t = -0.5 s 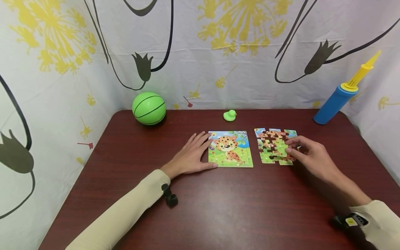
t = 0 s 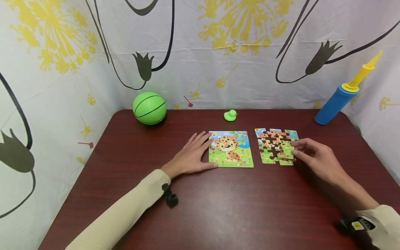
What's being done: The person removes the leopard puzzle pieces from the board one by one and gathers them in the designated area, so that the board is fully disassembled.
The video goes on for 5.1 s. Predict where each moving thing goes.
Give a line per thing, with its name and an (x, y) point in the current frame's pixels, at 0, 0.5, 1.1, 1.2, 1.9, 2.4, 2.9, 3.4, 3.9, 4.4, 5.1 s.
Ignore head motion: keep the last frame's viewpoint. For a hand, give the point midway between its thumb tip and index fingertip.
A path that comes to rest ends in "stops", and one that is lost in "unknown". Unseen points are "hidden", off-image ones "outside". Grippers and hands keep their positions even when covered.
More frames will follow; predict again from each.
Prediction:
green jigsaw puzzle piece: (288, 149) (297, 154) (304, 159) (305, 159) (303, 159) stops
right hand: (296, 148) (305, 151) (312, 154) (312, 154) (310, 155) (310, 154) (309, 154) (309, 154) stops

